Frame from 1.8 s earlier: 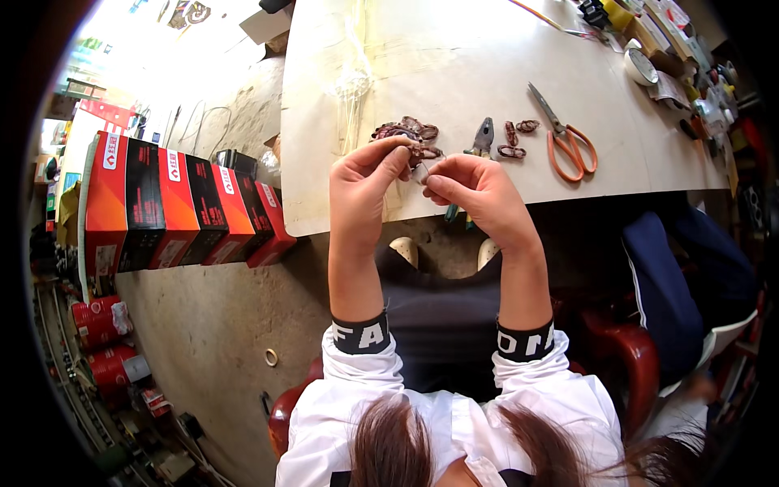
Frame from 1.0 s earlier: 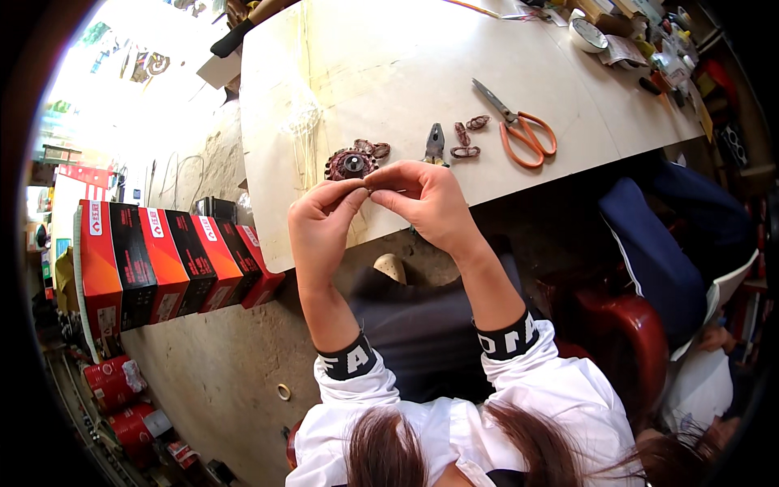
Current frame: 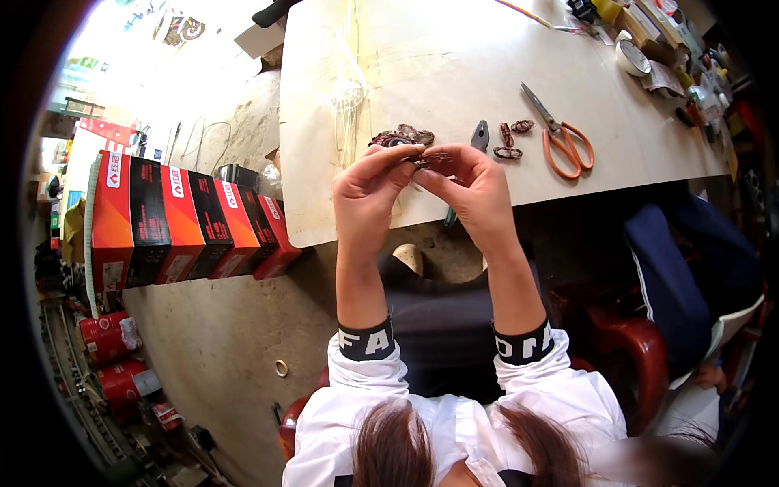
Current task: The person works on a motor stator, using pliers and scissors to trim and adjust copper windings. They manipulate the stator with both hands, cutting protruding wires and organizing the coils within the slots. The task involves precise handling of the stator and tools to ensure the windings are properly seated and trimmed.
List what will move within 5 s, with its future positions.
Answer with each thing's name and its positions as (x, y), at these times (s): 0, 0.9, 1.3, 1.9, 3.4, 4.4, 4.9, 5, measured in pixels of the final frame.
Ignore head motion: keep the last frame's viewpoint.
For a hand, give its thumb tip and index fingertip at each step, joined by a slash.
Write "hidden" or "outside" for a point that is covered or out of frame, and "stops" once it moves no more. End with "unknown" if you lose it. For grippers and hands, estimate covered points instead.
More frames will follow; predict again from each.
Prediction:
motor armature with copper windings: (389, 142) (389, 142) (389, 142) (389, 142) (397, 153) (378, 160) stops
copper wire bundle: (428, 159) (436, 149) (433, 148) (443, 154) (509, 129) (502, 135) stops
copper wire bundle: (424, 138) (424, 138) (424, 138) (424, 138) (424, 138) (416, 143) (413, 151) (411, 151)
left hand: (414, 169)/(417, 146) (424, 167)/(419, 140) (423, 164)/(417, 138) (425, 170)/(422, 147) (415, 172)/(384, 128) (395, 165)/(366, 136) (385, 148)/(381, 134) (386, 147)/(382, 135)
right hand: (417, 176)/(420, 155) (431, 166)/(428, 150) (432, 165)/(433, 150) (434, 169)/(436, 149) (494, 129)/(505, 106) (424, 151)/(427, 144) (414, 161)/(420, 143) (415, 161)/(420, 145)

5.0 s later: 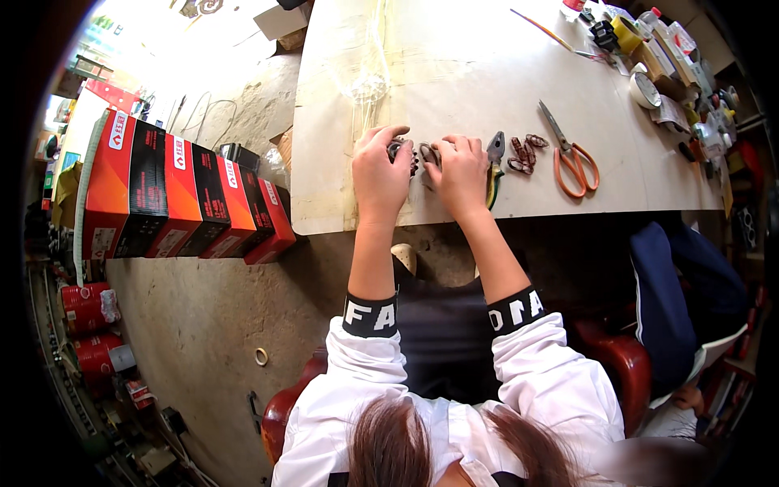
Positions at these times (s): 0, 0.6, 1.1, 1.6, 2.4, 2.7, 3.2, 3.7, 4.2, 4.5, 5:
copper wire bundle: (428, 152) (424, 130) (422, 137) (497, 122) hidden hidden (524, 149) stops
copper wire bundle: (431, 132) (431, 132) (431, 132) (431, 132) (472, 142) (474, 141) (475, 145) (466, 144) stops
left hand: (407, 145)/(404, 132) (417, 141)/(427, 125) (412, 140)/(429, 129) (432, 141)/(429, 117) (477, 154)/(475, 130) (482, 150)/(481, 122) (474, 149)/(487, 135) (462, 147)/(478, 134) (473, 155)/(480, 137) (469, 156)/(475, 138) (468, 152)/(476, 125)
right hand: (430, 163)/(437, 147) (431, 144)/(421, 149) (433, 150)/(419, 148) (505, 130)/(501, 132) (487, 137)/(485, 146) (492, 137)/(477, 151) (493, 151)/(475, 153) (484, 151)/(465, 156) (486, 152)/(470, 158) (483, 154)/(467, 160) (485, 152)/(472, 150)

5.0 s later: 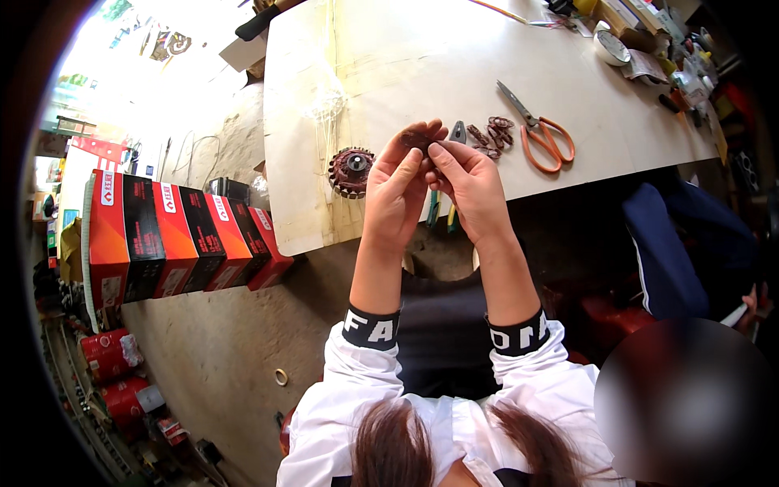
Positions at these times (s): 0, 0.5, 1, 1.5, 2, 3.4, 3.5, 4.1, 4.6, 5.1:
green and yellow pliers: (456, 138) (456, 138) (434, 156) (429, 153) (396, 124) (494, 138) (487, 133) (498, 139) stops
copper wire bundle: (416, 140) (500, 136) (514, 131) hidden hidden hidden hidden hidden hidden hidden
copper wire bundle: (487, 152) (487, 152) (487, 152) (469, 132) hidden hidden hidden hidden hidden hidden
copper wire bundle: (500, 123) (500, 123) (500, 123) (481, 117) hidden hidden hidden hidden hidden hidden
left hand: (416, 150)/(421, 122) (468, 200)/(433, 156) (457, 186)/(418, 163) (464, 180)/(423, 164) (453, 155)/(428, 130) (438, 148)/(428, 126) (435, 149)/(427, 126) (315, 154)/(319, 139) (292, 167)/(293, 153) (291, 170)/(291, 156)
right hand: (434, 147)/(422, 147) (501, 134)/(503, 138) (507, 140)/(517, 120) (470, 140)/(485, 108) (447, 97)/(446, 79) (505, 140)/(512, 126) (490, 135)/(495, 118) (428, 109)/(428, 103) (422, 100)/(423, 91) (411, 121)/(407, 112)

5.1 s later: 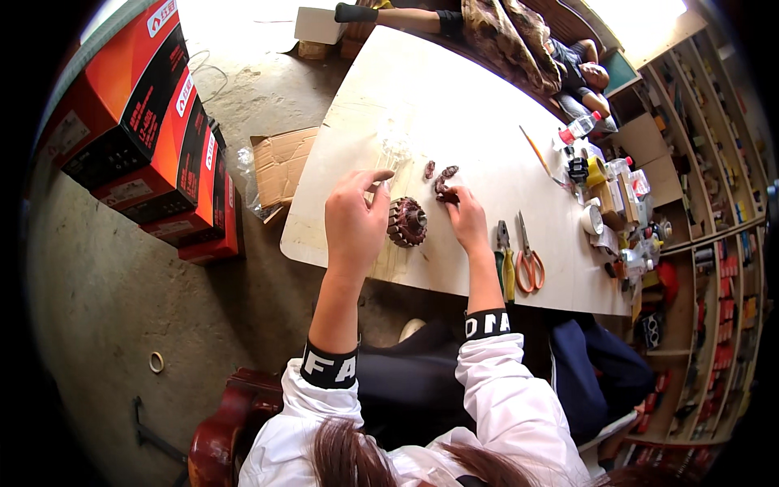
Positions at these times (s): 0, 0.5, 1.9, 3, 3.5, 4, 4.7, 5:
motor armature with copper windings: (405, 222) (405, 222) (411, 221) (437, 215) (436, 225) (448, 216) (431, 232) (411, 240)
left hand: (382, 187)/(390, 175) (384, 187)/(391, 174) (403, 248)/(394, 191) (435, 222)/(412, 166) (443, 243)/(411, 159) (428, 214)/(417, 180) (433, 233)/(424, 185) (357, 218)/(398, 182)
right hand: (448, 203)/(450, 194) (451, 180)/(460, 180) (442, 239)/(438, 233) (459, 225)/(442, 212) (454, 224)/(427, 203) (462, 220)/(437, 194) (454, 223)/(412, 205) (449, 237)/(396, 235)

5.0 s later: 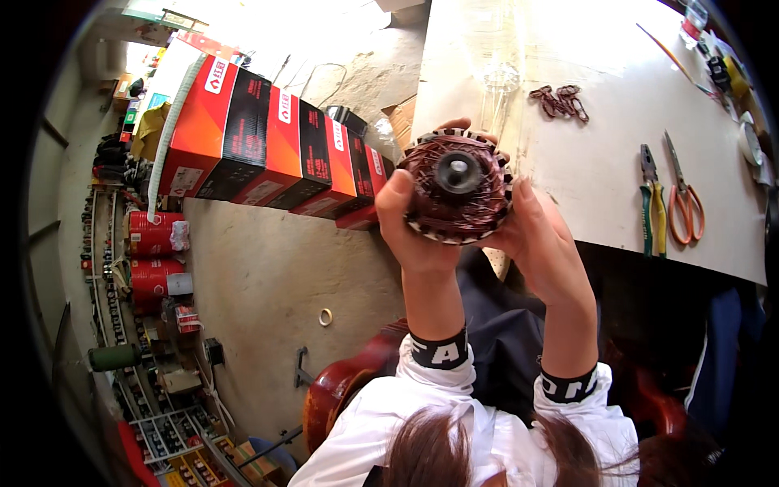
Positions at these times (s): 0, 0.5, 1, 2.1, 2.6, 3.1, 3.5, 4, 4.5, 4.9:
motor armature with copper windings: (454, 186) (421, 202) (410, 205) (412, 196) (414, 197) (412, 197) (412, 197) stops
left hand: (380, 177)/(458, 123) (336, 199)/(421, 135) (322, 198)/(402, 137) (346, 172)/(423, 138) (351, 171)/(425, 138) (347, 172)/(422, 140) (356, 167)/(427, 140) (362, 167)/(431, 139) (345, 181)/(415, 142) (334, 195)/(406, 141)
right hand: (517, 175)/(469, 181) (473, 221)/(471, 206) (463, 219)/(467, 203) (455, 218)/(471, 214) (454, 221)/(473, 218) (452, 220)/(470, 217) (450, 222)/(472, 219) (453, 221)/(474, 221) (468, 209)/(467, 208) (473, 211)/(477, 191)

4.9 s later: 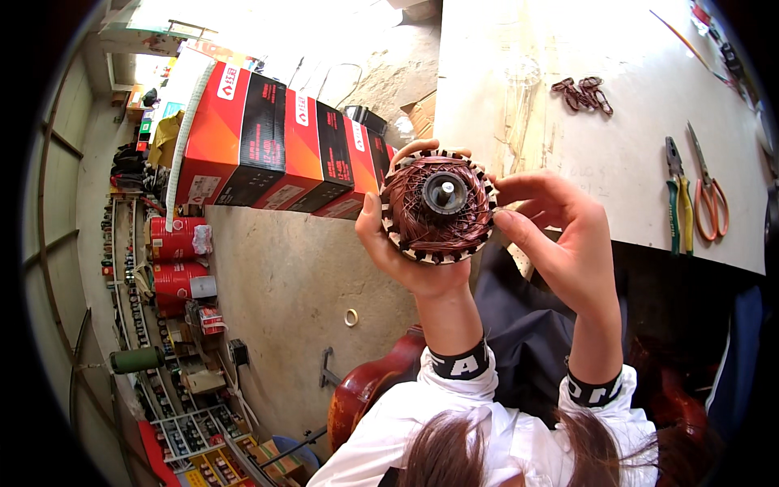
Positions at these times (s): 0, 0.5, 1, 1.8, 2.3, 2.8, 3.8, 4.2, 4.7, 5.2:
motor armature with copper windings: (439, 206) (436, 214) (433, 226) (420, 233) (423, 244) (427, 266) (426, 282) (424, 285) (420, 284) (437, 281)
left hand: (352, 203)/(425, 142) (354, 215)/(417, 147) (343, 232)/(414, 155) (328, 229)/(398, 158) (347, 222)/(410, 168) (345, 263)/(417, 189) (311, 309)/(425, 232) (322, 311)/(420, 237) (309, 308)/(411, 234) (330, 317)/(436, 227)
right hand: (499, 214)/(502, 193) (485, 253)/(500, 234) (480, 264)/(500, 249) (481, 279)/(491, 242) (469, 291)/(489, 269) (488, 300)/(502, 279) (491, 313)/(505, 280) (490, 312)/(498, 270) (488, 311)/(488, 259) (483, 330)/(468, 254)

